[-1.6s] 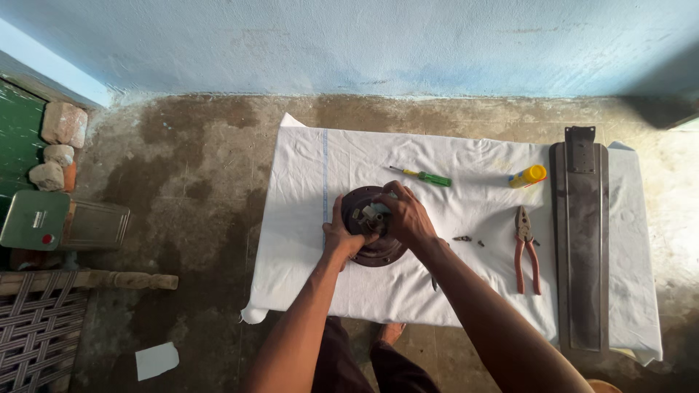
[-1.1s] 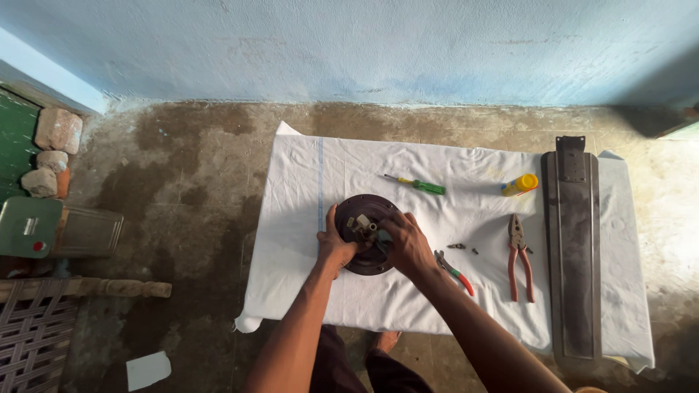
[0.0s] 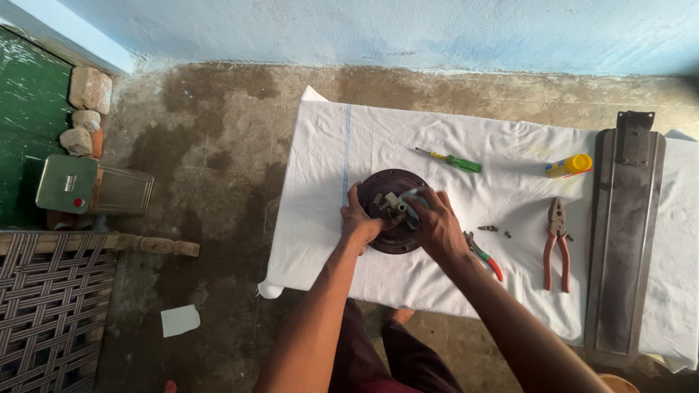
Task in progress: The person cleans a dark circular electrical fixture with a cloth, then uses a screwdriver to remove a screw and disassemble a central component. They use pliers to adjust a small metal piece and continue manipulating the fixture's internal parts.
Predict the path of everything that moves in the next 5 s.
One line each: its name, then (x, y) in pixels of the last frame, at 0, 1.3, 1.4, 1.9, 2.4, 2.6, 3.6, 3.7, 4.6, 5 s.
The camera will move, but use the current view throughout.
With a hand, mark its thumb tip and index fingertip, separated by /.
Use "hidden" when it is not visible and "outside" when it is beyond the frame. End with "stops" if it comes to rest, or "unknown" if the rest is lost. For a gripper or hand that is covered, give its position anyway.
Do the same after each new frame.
light blue cleaning cloth: (412, 205) (396, 243) (387, 244) (418, 208) (385, 241) (394, 246) (425, 191) (423, 195) (415, 245) (390, 259)
left hand: (397, 224)/(356, 183) (378, 204)/(374, 212) (378, 206)/(376, 216) (380, 205)/(373, 210) (375, 203)/(373, 223) (374, 205)/(376, 220) (379, 202)/(369, 209) (378, 203)/(374, 212) (380, 217)/(370, 228) (370, 215)/(371, 226)
right hand: (419, 212)/(402, 197) (403, 246)/(408, 219) (397, 249)/(404, 225) (424, 221)/(412, 202) (394, 254)/(397, 238) (408, 233)/(410, 225) (431, 199)/(417, 183) (430, 204)/(416, 185) (417, 262)/(420, 226) (401, 275)/(382, 257)

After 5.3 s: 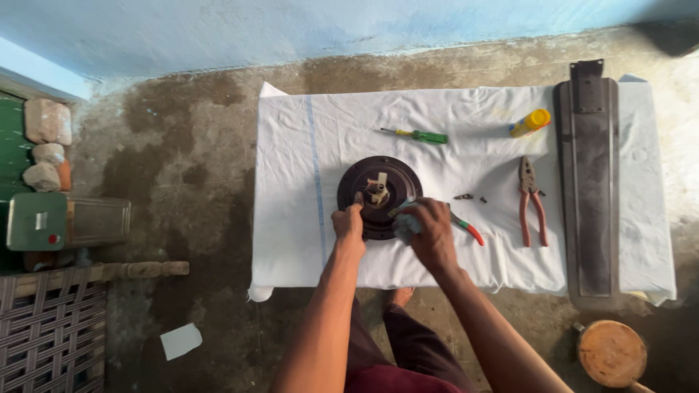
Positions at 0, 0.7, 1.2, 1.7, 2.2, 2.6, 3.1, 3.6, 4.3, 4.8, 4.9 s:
light blue cleaning cloth: (406, 221) (397, 195) (403, 193) (398, 232) (398, 213) (373, 219) (390, 235) (368, 233) (379, 232) (384, 232) (374, 224)
left hand: (359, 195)/(353, 211) (361, 193)/(345, 204) (361, 188)/(352, 206) (361, 190)/(360, 206) (362, 191)/(362, 206) (361, 189)/(356, 207) (363, 193)/(350, 208) (365, 195)/(349, 212) (365, 197)/(347, 208) (350, 189)/(352, 202) (346, 187)/(358, 200)
right hand: (407, 225)/(407, 208) (409, 197)/(401, 178) (414, 196)/(409, 177) (369, 239)/(356, 224) (395, 231)/(390, 203) (375, 246)/(374, 200) (393, 244)/(393, 199) (370, 249)/(361, 223) (391, 254)/(363, 223) (394, 256)/(369, 218) (379, 249)/(357, 206)

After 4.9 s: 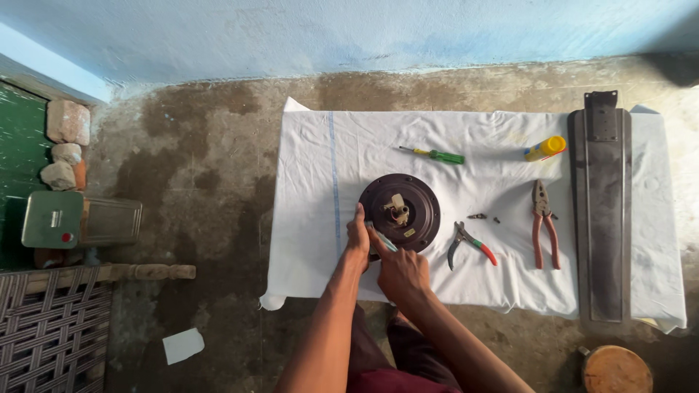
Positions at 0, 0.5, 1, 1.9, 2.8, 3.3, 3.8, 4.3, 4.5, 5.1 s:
dark round fan motor housing: (399, 215) (400, 218) (398, 216) (416, 204) (401, 201) (405, 197) (390, 197) (383, 194) (385, 191) (407, 194)
light blue cleaning cloth: (386, 242) (395, 277) (432, 225) (456, 241) (405, 187) (377, 185) (380, 203) (397, 178) (376, 226) (434, 204)
left hand: (358, 202)/(368, 214) (363, 206)/(363, 221) (392, 223)/(367, 219) (434, 258)/(377, 203) (365, 193)/(377, 185) (364, 194)/(381, 180) (341, 193)/(374, 187) (340, 193)/(364, 183) (342, 192)/(367, 188) (407, 218)/(420, 178)
right hand: (389, 267)/(370, 223) (412, 284)/(395, 247) (445, 219)/(439, 212) (447, 197)/(425, 204) (403, 202)/(421, 177) (365, 222)/(369, 183) (387, 242)/(376, 212) (386, 214)/(392, 176) (390, 253)/(371, 237) (433, 168)/(413, 186)

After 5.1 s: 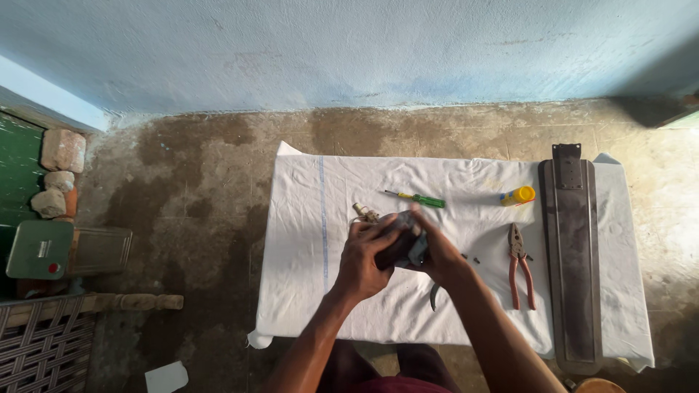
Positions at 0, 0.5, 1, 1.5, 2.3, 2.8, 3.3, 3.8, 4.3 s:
dark round fan motor housing: (391, 240) (377, 238) (379, 248) (378, 247) (375, 243) stops
light blue cleaning cloth: (417, 249) (417, 258) (431, 260) (387, 221) (406, 262) (383, 213) (402, 262) (398, 253) (426, 244)
left hand: (390, 265)/(402, 228) (387, 264)/(406, 257) (377, 296)/(390, 288) (356, 222)/(346, 225) (348, 217)/(342, 227) (347, 220)/(342, 224) stops
right hand: (417, 214)/(398, 229) (409, 244)/(399, 245) (424, 258)/(429, 255) (388, 219)/(378, 209) (412, 272)/(409, 247) (386, 216)/(369, 206) (410, 264)/(412, 242) (401, 255)/(407, 237) (427, 263)/(426, 240)

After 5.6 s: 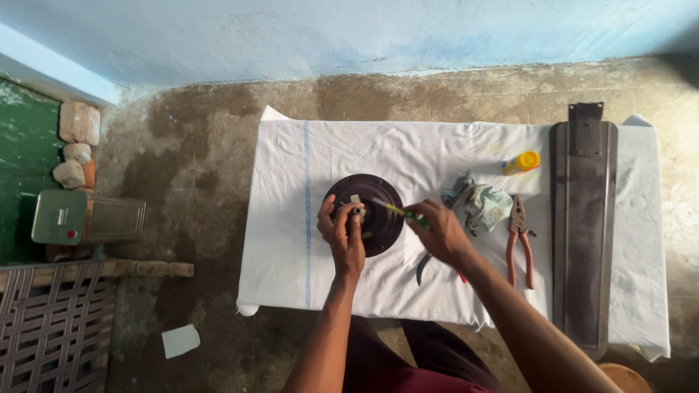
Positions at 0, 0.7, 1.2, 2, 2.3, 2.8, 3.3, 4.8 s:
dark round fan motor housing: (364, 215) (367, 216) (363, 215) (355, 194) (345, 193) (346, 192) (357, 193) (375, 202)
green and yellow screwdriver: (406, 214) (400, 219) (419, 211) (349, 155) (329, 166) (412, 186) (425, 181) (417, 152)
left hand: (357, 216)/(360, 209) (351, 204)/(360, 203) (349, 205)/(359, 203) (333, 227)/(309, 203) (352, 212)/(332, 166) (361, 209)/(317, 175) (373, 200)/(361, 160) (400, 215)/(381, 189)
right hand: (409, 219)/(407, 212) (399, 221)/(397, 217) (388, 222)/(395, 226) (361, 187)/(361, 167) (348, 190)/(344, 175) (383, 200)/(387, 195) (399, 195)/(401, 194) (396, 173)/(407, 170)

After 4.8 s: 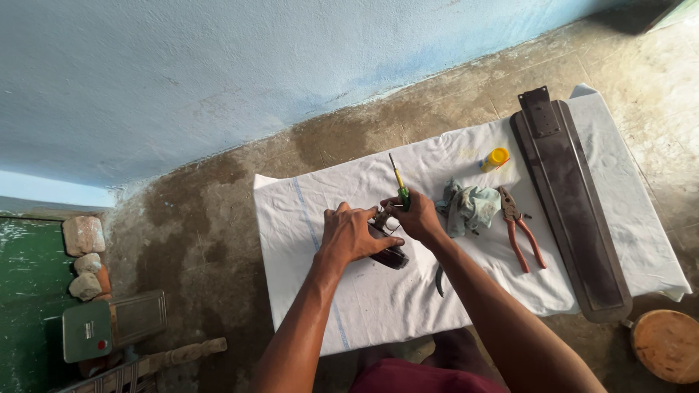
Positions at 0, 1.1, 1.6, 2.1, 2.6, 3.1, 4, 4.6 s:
green and yellow screwdriver: (401, 187) (409, 221) (406, 226) (403, 222) (405, 224) (406, 222) (407, 220) (403, 225)
left hand: (401, 249)/(377, 226) (387, 275)/(369, 208) (392, 270)/(365, 210) (392, 268)/(364, 210) (393, 267)/(365, 211) (391, 266)/(368, 212) (391, 273)/(365, 203) (371, 211)/(364, 209)
right hand: (387, 206)/(396, 200) (404, 228)/(420, 225) (403, 226)/(410, 226) (396, 219)/(406, 225) (396, 217)/(407, 224) (398, 215)/(415, 227) (403, 214)/(409, 225) (406, 219)/(407, 224)

